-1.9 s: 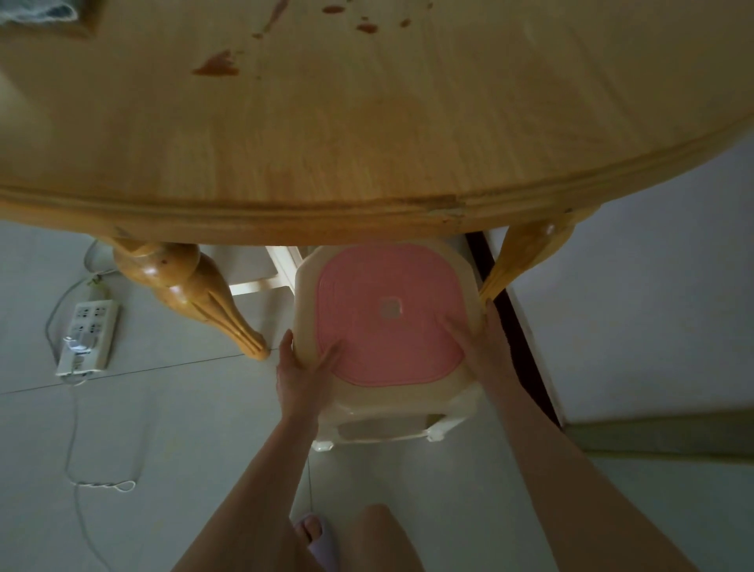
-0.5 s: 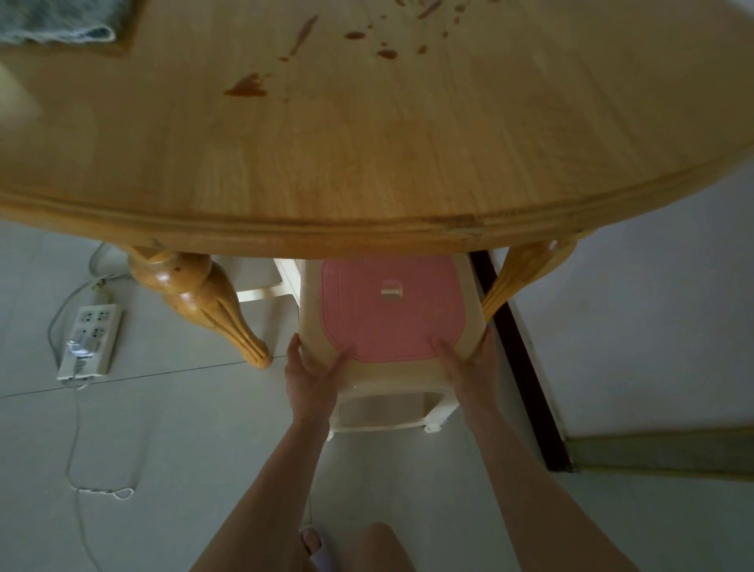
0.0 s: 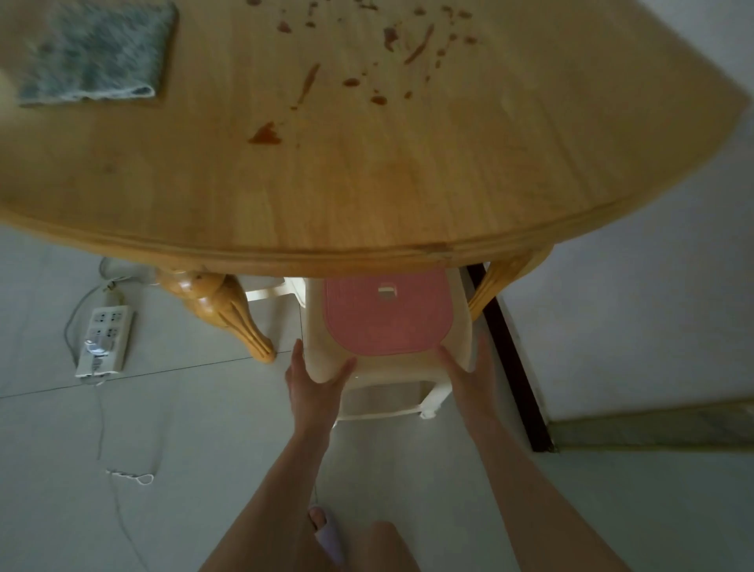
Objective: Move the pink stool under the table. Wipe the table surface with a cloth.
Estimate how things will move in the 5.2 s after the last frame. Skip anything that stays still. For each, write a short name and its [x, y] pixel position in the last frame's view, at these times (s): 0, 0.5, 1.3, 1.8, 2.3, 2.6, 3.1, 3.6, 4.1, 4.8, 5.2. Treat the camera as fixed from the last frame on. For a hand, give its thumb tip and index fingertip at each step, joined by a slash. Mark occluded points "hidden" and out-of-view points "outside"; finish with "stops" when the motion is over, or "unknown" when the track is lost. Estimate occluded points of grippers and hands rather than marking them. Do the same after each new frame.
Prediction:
pink and white plastic stool: [388, 324] [360, 363] [360, 363] hidden hidden hidden hidden hidden hidden hidden hidden
folded gray-green cloth: [100, 52] [100, 52] [100, 52] [104, 59] [141, 119] [219, 130] [266, 150] [325, 139] [371, 91] [360, 72] [381, 70]
left hand: [354, 356]/[298, 337] [267, 343]/[182, 297] outside outside [26, 7]/[45, 18] [42, 21]/[53, 21] [145, 43]/[151, 32] [223, 37]/[220, 30] [239, 47]/[226, 35] [252, 31]/[213, 20] [256, 34]/[215, 21]
right hand: [432, 345]/[467, 320] [450, 266]/[474, 255] outside outside [82, 9]/[139, 14] [166, 19]/[232, 33] [202, 40]/[258, 44] [263, 32]/[307, 27] [322, 3]/outside outside outside

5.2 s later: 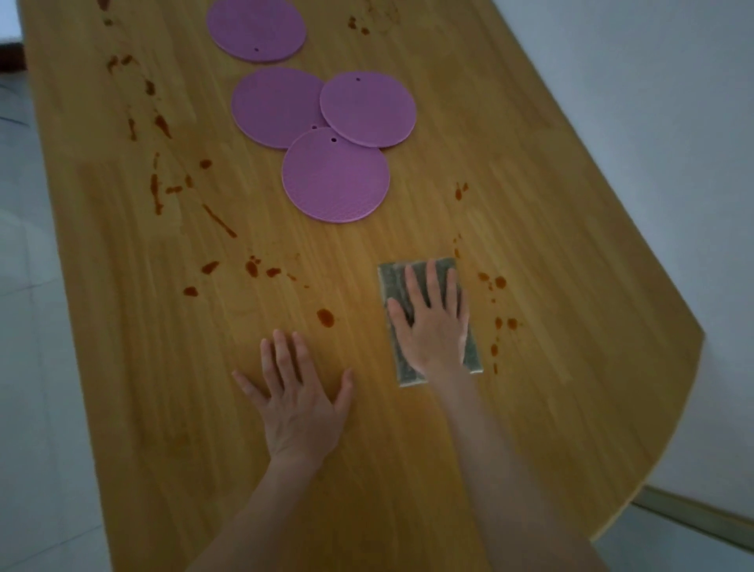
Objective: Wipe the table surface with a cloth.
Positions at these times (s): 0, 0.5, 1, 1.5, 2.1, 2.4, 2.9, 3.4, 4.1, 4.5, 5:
folded gray-green cloth: [429, 321] [497, 321] [499, 320] [491, 297] [493, 245] [495, 213] [508, 232] [485, 211] [539, 266] [532, 340] [460, 414]
left hand: [348, 374]/[295, 340] [421, 376]/[392, 333] [435, 363]/[406, 325] [432, 342]/[405, 313] [440, 301]/[409, 267] [439, 301]/[410, 268] [439, 303]/[409, 268] [440, 303]/[410, 270] [444, 299]/[412, 262] [439, 334]/[414, 300] [309, 424]/[282, 382]
right hand: [395, 297]/[414, 263] [467, 293]/[489, 266] [465, 298]/[485, 269] [454, 275]/[468, 244] [461, 228]/[477, 202] [466, 195]/[483, 172] [475, 214]/[495, 192] [448, 193]/[464, 168] [507, 245]/[529, 223] [500, 313]/[530, 288] [419, 379]/[448, 342]

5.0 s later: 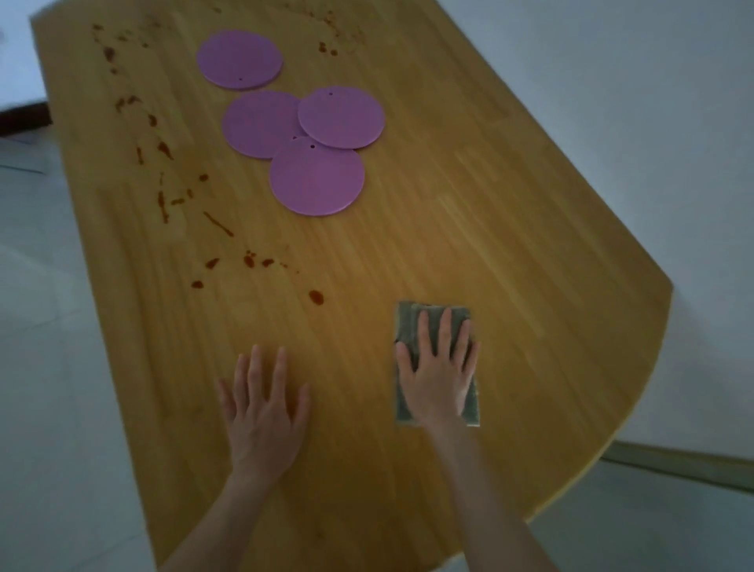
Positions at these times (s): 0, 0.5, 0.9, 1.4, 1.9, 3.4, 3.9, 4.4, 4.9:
folded gray-green cloth: [436, 363] [361, 392] [338, 363] [286, 317] [275, 313] [250, 280] [222, 271] [218, 252] [174, 212]
left hand: [306, 387]/[280, 356] [279, 399]/[250, 364] [279, 399]/[251, 368] [182, 330]/[166, 301] [173, 297]/[164, 263] [141, 250]/[133, 219] [140, 238]/[137, 205] [132, 216]/[134, 189] [102, 153]/[116, 130]
right hand: [400, 340]/[425, 309] [319, 373]/[345, 340] [298, 344]/[325, 314] [253, 287]/[290, 262] [257, 280]/[298, 262] [233, 244]/[283, 238] [214, 238]/[257, 236] [213, 220]/[259, 223] [175, 181]/[219, 192]

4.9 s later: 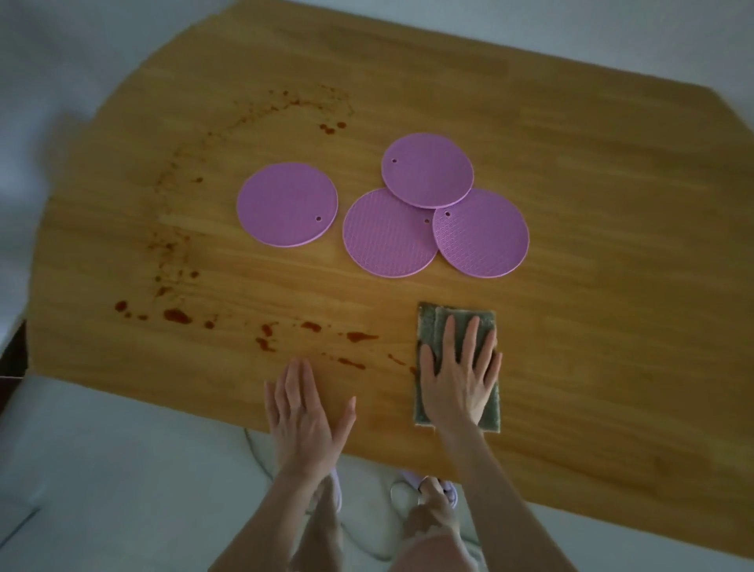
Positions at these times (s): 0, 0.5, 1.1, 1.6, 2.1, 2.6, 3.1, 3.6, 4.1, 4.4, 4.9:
folded gray-green cloth: [457, 367] [403, 376] [352, 339] [357, 350] [326, 354] [272, 349] [255, 325] [214, 316] [186, 312] [182, 287] [146, 298]
left hand: [350, 391]/[300, 365] [337, 393]/[299, 372] [260, 384]/[225, 363] [261, 387]/[227, 362] [260, 389]/[231, 368] [213, 401]/[207, 362] [167, 382]/[166, 353] [108, 334]/[101, 293] [105, 333]/[101, 295] [108, 333]/[102, 294] [100, 338]/[90, 302]
right hand: [425, 345]/[452, 317] [372, 353]/[403, 326] [322, 319]/[352, 288] [328, 333]/[357, 302] [290, 337]/[323, 311] [238, 325]/[279, 299] [223, 300]/[266, 273] [186, 294]/[230, 268] [154, 292]/[194, 265] [151, 269]/[188, 240] [105, 287]/[133, 255]

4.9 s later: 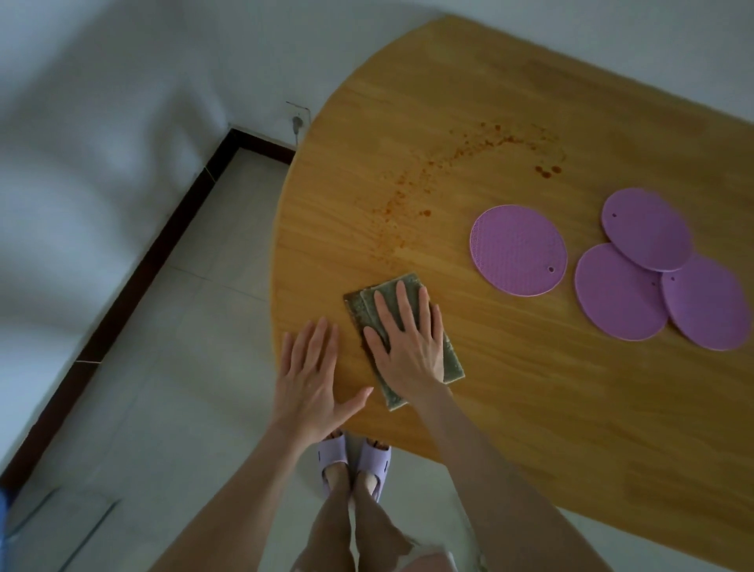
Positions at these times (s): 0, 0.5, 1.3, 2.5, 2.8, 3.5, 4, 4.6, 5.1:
folded gray-green cloth: [403, 340] [408, 332] [436, 290] [405, 235] [415, 213] [424, 185] [437, 172] [440, 156] [490, 152]
left hand: [372, 381]/[331, 334] [373, 384]/[331, 332] [383, 304]/[346, 262] [382, 304]/[345, 269] [365, 264]/[335, 244] [373, 220]/[349, 192] [393, 191]/[373, 168] [394, 188]/[374, 167] [448, 185]/[432, 161]
right hand: [368, 326]/[379, 290] [378, 319]/[388, 282] [408, 273]/[422, 242] [375, 218]/[391, 194] [390, 193]/[409, 171] [404, 163]/[426, 145] [418, 151]/[441, 134] [417, 134]/[436, 116] [472, 129]/[491, 115]

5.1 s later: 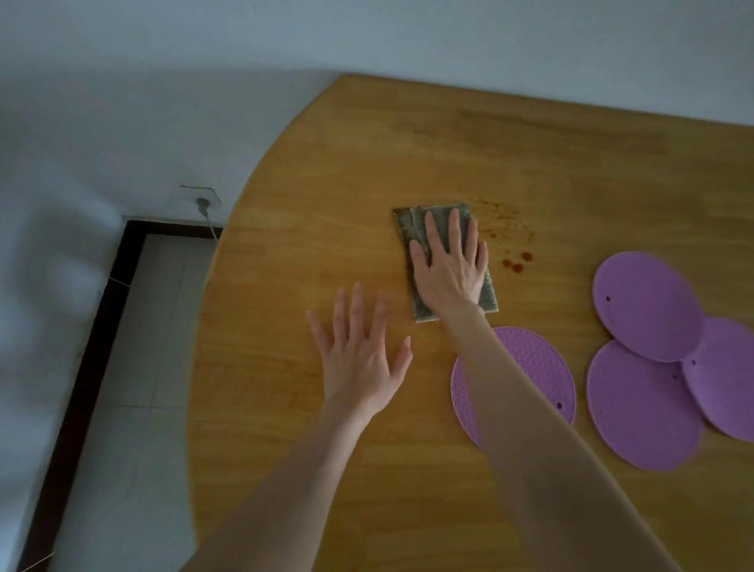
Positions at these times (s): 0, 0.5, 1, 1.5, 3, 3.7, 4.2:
folded gray-green cloth: [444, 261] [467, 252] [493, 244] [526, 249] [378, 296] [366, 406] [382, 403]
left hand: [406, 337]/[376, 299] [419, 327]/[381, 289] [419, 327]/[381, 291] [418, 327]/[380, 292] [318, 423]/[285, 384] [327, 379]/[303, 359] [323, 347]/[322, 348]
right hand: [414, 240]/[432, 210] [435, 234]/[453, 205] [465, 224]/[483, 196] [498, 233]/[517, 208] [340, 278]/[352, 243] [378, 363]/[388, 323] [384, 323]/[380, 317]

